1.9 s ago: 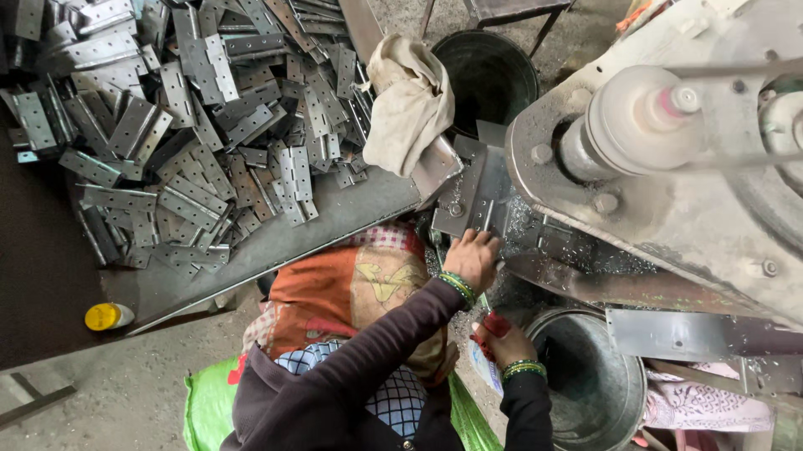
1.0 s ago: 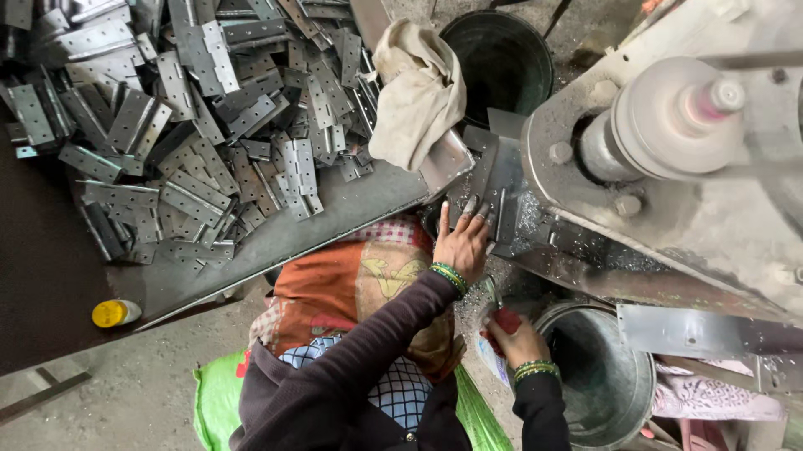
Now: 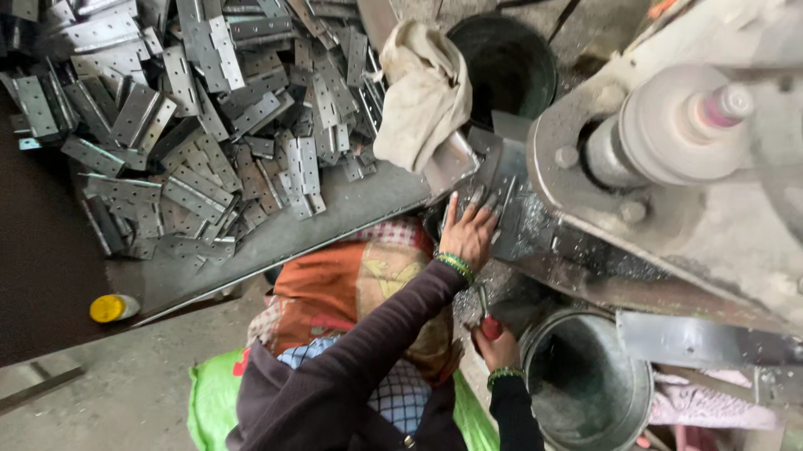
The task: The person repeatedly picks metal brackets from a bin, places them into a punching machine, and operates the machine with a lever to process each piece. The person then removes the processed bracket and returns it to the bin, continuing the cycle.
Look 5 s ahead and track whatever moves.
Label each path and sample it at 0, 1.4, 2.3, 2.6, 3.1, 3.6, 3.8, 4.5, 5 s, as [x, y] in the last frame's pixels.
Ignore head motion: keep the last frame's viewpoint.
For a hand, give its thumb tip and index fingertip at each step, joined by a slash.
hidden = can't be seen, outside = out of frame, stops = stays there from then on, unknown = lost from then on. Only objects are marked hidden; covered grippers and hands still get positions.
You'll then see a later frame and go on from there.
crank lever with red handle: [487, 313] [492, 316] [471, 317] [479, 317] [488, 314] stops
steel hinge bracket: [506, 205] [504, 171] hidden hidden hidden hidden hidden hidden hidden
steel hinge bracket: [302, 165] [302, 165] [277, 168] [309, 195] [468, 230] [468, 225] [463, 227] [470, 225] [496, 243]
left hand: [487, 232]/[496, 207] [498, 225]/[498, 199] [276, 191]/[259, 182] [295, 209]/[277, 205] [447, 245]/[441, 233] [449, 239]/[444, 229] [438, 242]/[429, 228] [452, 247]/[448, 239] [473, 256]/[460, 248]
right hand: [480, 324]/[495, 323] [474, 335]/[490, 333] [458, 342]/[469, 344] [467, 339]/[475, 341] [475, 338]/[488, 342] stops

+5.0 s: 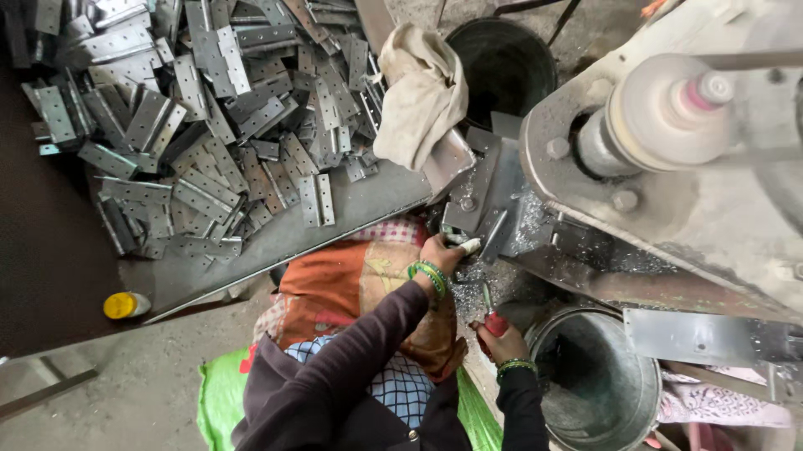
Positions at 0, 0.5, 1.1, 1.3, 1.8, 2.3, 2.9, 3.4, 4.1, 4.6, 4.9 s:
crank lever with red handle: [491, 309] [505, 299] [498, 304] [493, 309] [501, 304] [503, 301] [500, 305] [502, 314] [504, 306] [491, 306] [502, 302]
steel hinge bracket: [493, 236] [505, 219] [498, 206] [505, 195] [507, 183] [510, 174] [508, 174] [506, 254] [498, 219] [505, 208] [504, 207]
left hand: [469, 246]/[457, 240] [495, 243]/[495, 211] [482, 231]/[490, 212] [492, 220]/[497, 199] [497, 208]/[504, 181] [497, 192]/[504, 176] [509, 213]/[502, 183] [484, 258]/[504, 257] [491, 242]/[493, 210] [490, 232]/[495, 210] [488, 232]/[491, 209]
right hand: [474, 324]/[487, 332] [493, 323]/[508, 327] [477, 327]/[489, 323] [481, 322]/[501, 323] [480, 321]/[491, 321] [478, 321]/[486, 334] [486, 322]/[500, 323] [490, 328]/[496, 335] [495, 321]/[503, 324] [483, 313]/[499, 308] [480, 319]/[503, 326]

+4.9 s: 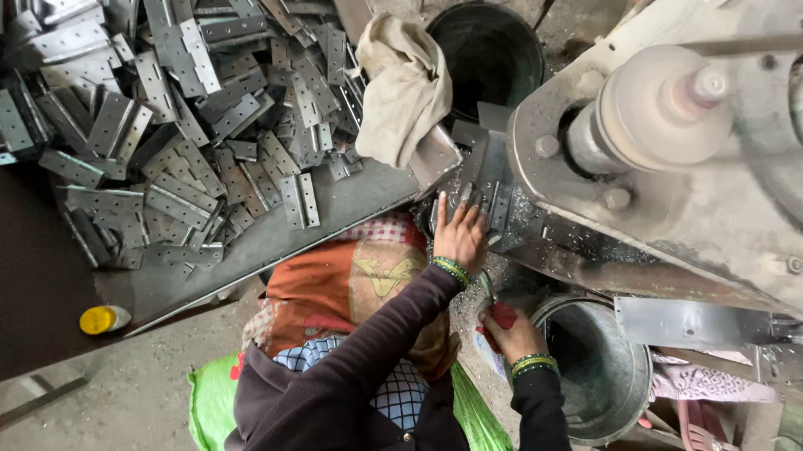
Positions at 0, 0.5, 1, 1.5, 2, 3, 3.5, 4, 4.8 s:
crank lever with red handle: [494, 303] [492, 302] [481, 307] [481, 308] [480, 309] [478, 308] [480, 311] [493, 300] [485, 310]
right hand: [472, 322]/[496, 327] [472, 322]/[480, 328] [474, 318]/[482, 316] [475, 316]/[491, 311] [468, 320]/[487, 314] [467, 319]/[483, 309] [477, 319]/[492, 317] [477, 317]/[490, 315] [475, 316]/[500, 311]

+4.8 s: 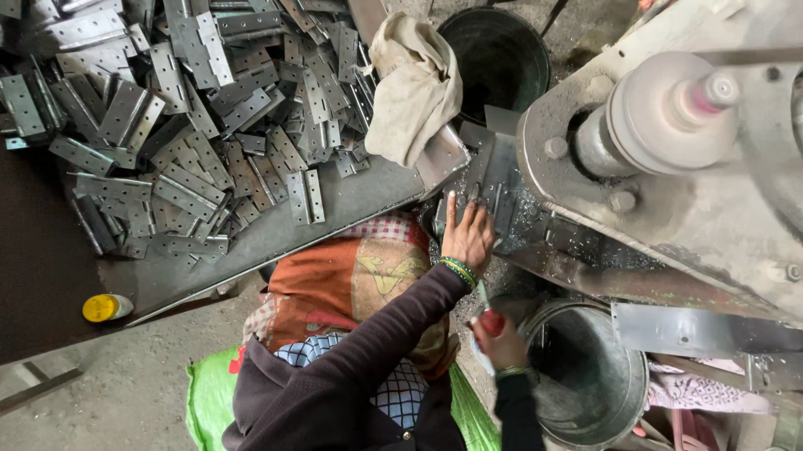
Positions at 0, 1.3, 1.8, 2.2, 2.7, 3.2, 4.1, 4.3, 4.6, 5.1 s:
crank lever with red handle: [488, 309] [482, 308] [482, 306] [494, 302] [485, 305] [479, 308] [486, 311] [475, 317] [467, 311] [468, 313]
steel hinge bracket: [497, 209] [499, 186] [501, 178] [498, 181] [495, 181] [498, 181] [500, 138] hidden hidden hidden
left hand: [484, 235]/[486, 212] [482, 215]/[489, 193] [482, 211]/[492, 187] [478, 227]/[488, 205] [474, 231]/[482, 209] [475, 233]/[481, 211] [494, 219]/[496, 182] [474, 242]/[472, 216] [316, 229]/[286, 207] [293, 215]/[281, 201]
right hand: [478, 315]/[503, 311] [478, 318]/[492, 310] [478, 315]/[490, 313] [473, 323]/[488, 329] [470, 321]/[475, 327] [470, 315]/[487, 313] [471, 327]/[483, 329] [458, 330]/[467, 341] stops

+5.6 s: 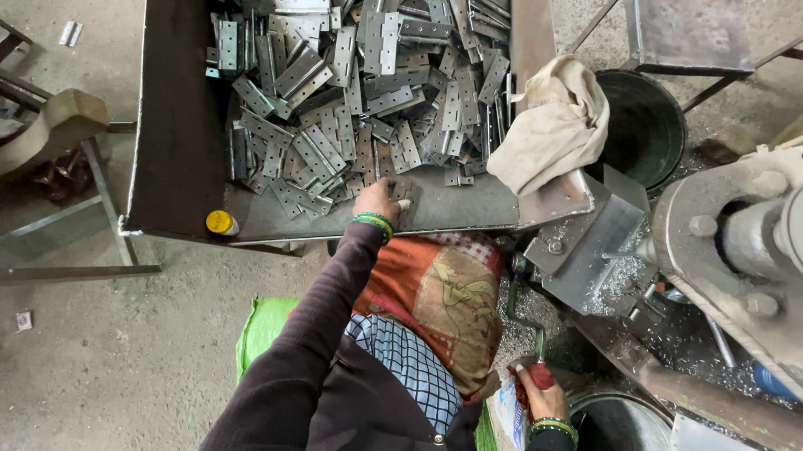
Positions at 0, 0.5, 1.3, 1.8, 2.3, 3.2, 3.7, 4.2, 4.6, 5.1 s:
crank lever with red handle: [540, 351] [541, 350] [559, 366] [568, 356] [559, 359] [536, 354] [542, 351] [560, 355] [572, 354] [551, 350]
steel hinge bracket: [401, 200] [406, 201] [604, 289] [626, 241] [638, 161] hidden hidden hidden hidden hidden
steel hinge bracket: [404, 148] [404, 148] [404, 148] [404, 148] [404, 148] [401, 145] [395, 168] [562, 280] [564, 277] [585, 265]
left hand: [405, 203]/[386, 186] [408, 200]/[392, 184] [557, 291]/[584, 283] [593, 269]/[600, 244] [578, 289]/[587, 264] [405, 181]/[385, 146] [393, 190]/[382, 187] [557, 292]/[551, 289] [586, 305]/[587, 268] [582, 279]/[597, 256]
right hand: [520, 366]/[528, 369] [522, 366]/[525, 371] [539, 373]/[550, 385] [551, 366]/[560, 371] [542, 369]/[544, 376] [514, 385]/[505, 368] [525, 371]/[530, 378] [543, 366]/[548, 378] [553, 363]/[564, 377] [543, 355]/[556, 356]

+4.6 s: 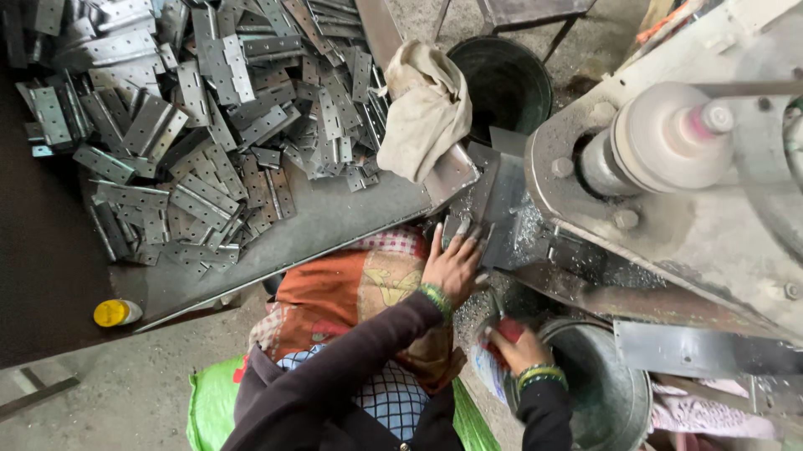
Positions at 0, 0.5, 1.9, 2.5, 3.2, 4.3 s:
crank lever with red handle: [501, 316] [484, 318] [496, 318] stops
steel hinge bracket: [484, 242] [498, 221] [500, 216] [504, 210] [509, 198] [511, 185]
left hand: [490, 271]/[481, 237] [483, 248]/[489, 221] [487, 240]/[494, 219] [490, 233]/[498, 210] [494, 218]/[502, 197] [497, 201]/[504, 181]
right hand: [486, 330]/[501, 338] [478, 326]/[491, 321] [471, 338]/[478, 348] [475, 332]/[486, 339] [480, 329]/[492, 334] [478, 330]/[490, 330]

